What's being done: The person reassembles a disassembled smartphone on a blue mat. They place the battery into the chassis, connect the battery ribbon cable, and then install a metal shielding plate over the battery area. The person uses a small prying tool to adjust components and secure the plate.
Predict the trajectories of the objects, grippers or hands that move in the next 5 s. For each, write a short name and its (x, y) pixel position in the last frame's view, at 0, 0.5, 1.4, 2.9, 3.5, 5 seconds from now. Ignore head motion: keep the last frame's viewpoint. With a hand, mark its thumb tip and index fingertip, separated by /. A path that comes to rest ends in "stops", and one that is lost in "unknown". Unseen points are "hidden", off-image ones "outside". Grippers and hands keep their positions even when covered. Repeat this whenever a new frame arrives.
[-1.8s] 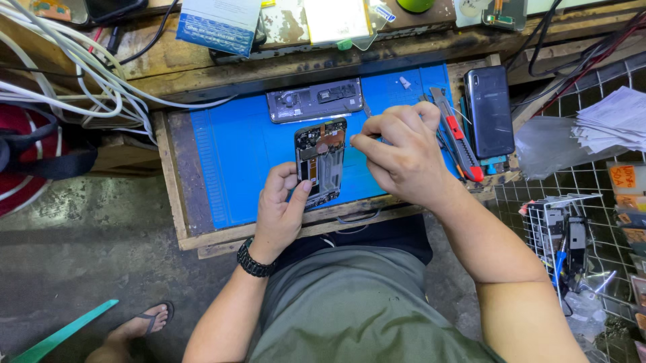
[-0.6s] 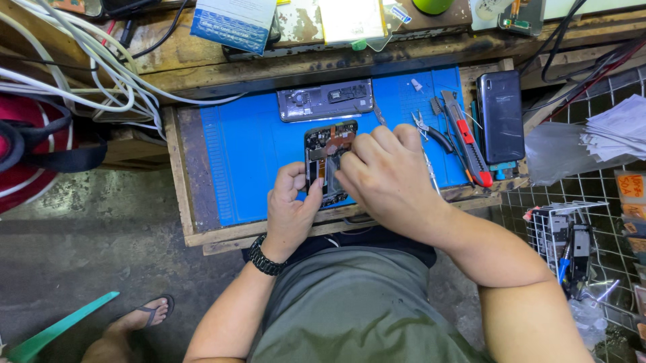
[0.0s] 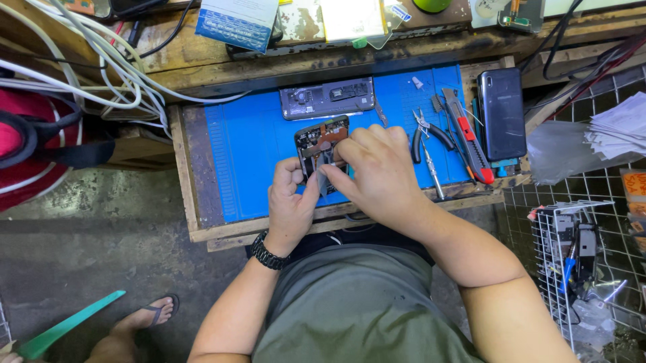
open smartphone chassis: (322, 158) (324, 156) (322, 152) (319, 157) (315, 155) (303, 159)
thin orange prying tool: hidden (349, 229) (340, 223) (363, 190) hidden (389, 198)
left hand: (317, 174)/(308, 162) (315, 172)/(309, 158) (311, 177)/(308, 160) (307, 175)/(302, 150) (310, 170)/(300, 146) (297, 178)/(287, 151)
right hand: (325, 173)/(343, 163) (333, 206)/(339, 159) (321, 222)/(309, 163) (334, 212)/(309, 175) (337, 227)/(316, 195) (400, 27)/(395, 43)

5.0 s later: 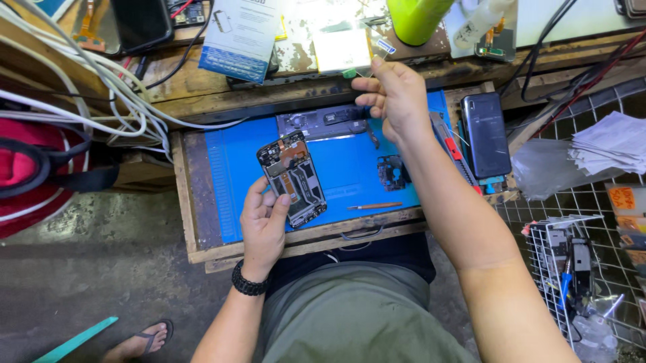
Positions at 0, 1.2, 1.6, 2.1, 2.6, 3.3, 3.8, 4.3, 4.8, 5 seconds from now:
phone battery with green pull tab: (342, 49) (342, 49) (342, 49) (336, 48) (350, 141) (290, 199) (288, 201) (293, 197) (292, 193) (292, 191)
clear plastic film with blue label: (376, 55) (333, 56) (287, 33) (289, 34) (289, 34) (289, 34) (289, 34) (289, 34) (289, 34) hidden
right hand: (377, 58)/(375, 71) (342, 65)/(339, 61) (285, 40)/(288, 34) (343, 65)/(347, 51) (365, 158)/(389, 125) (316, 200)/(314, 171) (312, 205)/(315, 177) (314, 200)/(318, 170) (325, 195)/(322, 174) (329, 193)/(325, 183)

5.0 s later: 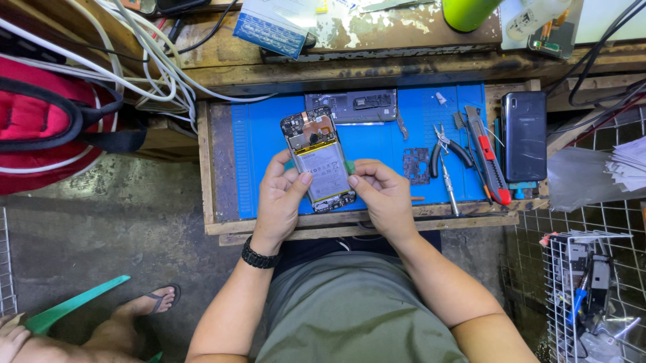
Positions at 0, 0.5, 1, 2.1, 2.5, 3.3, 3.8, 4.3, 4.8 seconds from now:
open smartphone chassis: (319, 159) (319, 159) (321, 162) (322, 164) (322, 162) (326, 167) (332, 170) stops
phone battery with green pull tab: (323, 171) (323, 171) (325, 174) (325, 177) (325, 175) (329, 180) (332, 183) stops
left hand: (309, 175)/(302, 149) (309, 174)/(303, 146) (312, 177)/(308, 152) (312, 177)/(308, 153) (312, 179)/(307, 153) (317, 182)/(311, 155) (322, 185)/(319, 157) stops
right hand: (353, 179)/(351, 168) (355, 180)/(350, 171) (348, 177)/(348, 166) (353, 175)/(348, 169) (347, 173)/(345, 166) (355, 163)/(346, 144) (346, 155)/(339, 134) stops

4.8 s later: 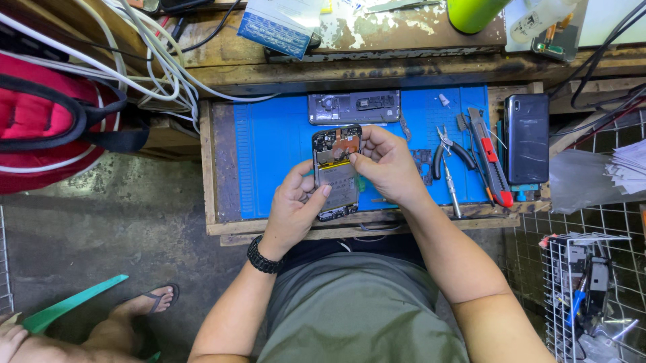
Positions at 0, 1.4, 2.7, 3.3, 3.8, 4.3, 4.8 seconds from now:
left hand: (327, 189)/(325, 161) (325, 186)/(323, 158) (325, 186)/(324, 159) (326, 187)/(324, 158) (321, 179)/(321, 152) (326, 184)/(326, 156) (316, 177)/(316, 151)
right hand: (351, 158)/(347, 141) (347, 154)/(345, 137) (348, 157)/(347, 139) (346, 156)/(346, 140) (354, 165)/(350, 140) (342, 153)/(348, 138) (352, 179)/(349, 141)

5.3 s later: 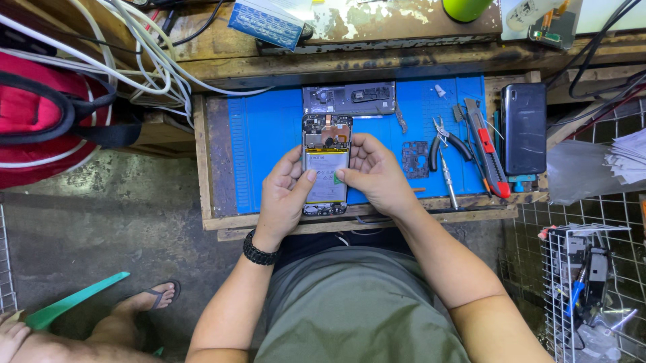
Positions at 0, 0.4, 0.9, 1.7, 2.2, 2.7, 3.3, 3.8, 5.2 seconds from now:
open smartphone chassis: (326, 164) (327, 165) (321, 161) (319, 160) (325, 161) (317, 151) (331, 158) (335, 156) (334, 153)
phone battery with green pull tab: (325, 176) (327, 177) (323, 170) (321, 171) (326, 173) (328, 160) (339, 158) (339, 156) (349, 152)
small black speaker module plate: (370, 95) (370, 95) (370, 95) (370, 95) (370, 95) (370, 95) (370, 95) (370, 95) (393, 120)
left hand: (314, 172)/(311, 143) (315, 173)/(313, 145) (310, 170)/(304, 142) (308, 169)/(302, 141) (314, 170)/(306, 142) (305, 180)/(301, 159) (307, 174)/(301, 148) (329, 176)/(329, 139) (347, 173)/(344, 144)
right hand: (339, 172)/(339, 139) (338, 158)/(340, 145) (336, 170)/(338, 136) (341, 182)/(340, 144) (342, 173)/(340, 151) (346, 155)/(336, 133) (338, 147)/(323, 136) (344, 153)/(338, 139) (405, 120)/(397, 111)

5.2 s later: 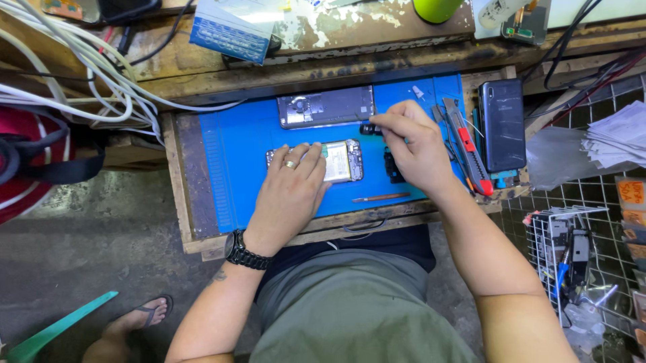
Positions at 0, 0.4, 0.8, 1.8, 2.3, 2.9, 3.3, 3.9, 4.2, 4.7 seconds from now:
small black speaker module plate: (371, 129) (383, 166) (384, 169) (367, 161) (362, 163) (362, 162) (369, 164) (378, 155) (375, 153) (365, 164)
left hand: (329, 185)/(324, 156) (333, 186)/(327, 161) (332, 185)/(327, 161) (332, 185)/(327, 159) (332, 186)/(327, 161) (353, 186)/(340, 164) (362, 180)/(351, 181) (348, 116)/(340, 119) (344, 113)/(339, 113) (344, 186)/(342, 153)
right hand: (385, 128)/(375, 119) (391, 173)/(391, 166) (391, 176)/(392, 169) (365, 167)/(363, 143) (362, 171)/(358, 148) (366, 162)/(366, 141) (369, 170)/(370, 147) (381, 153)/(387, 132) (378, 155)/(381, 132) (366, 162)/(362, 146)

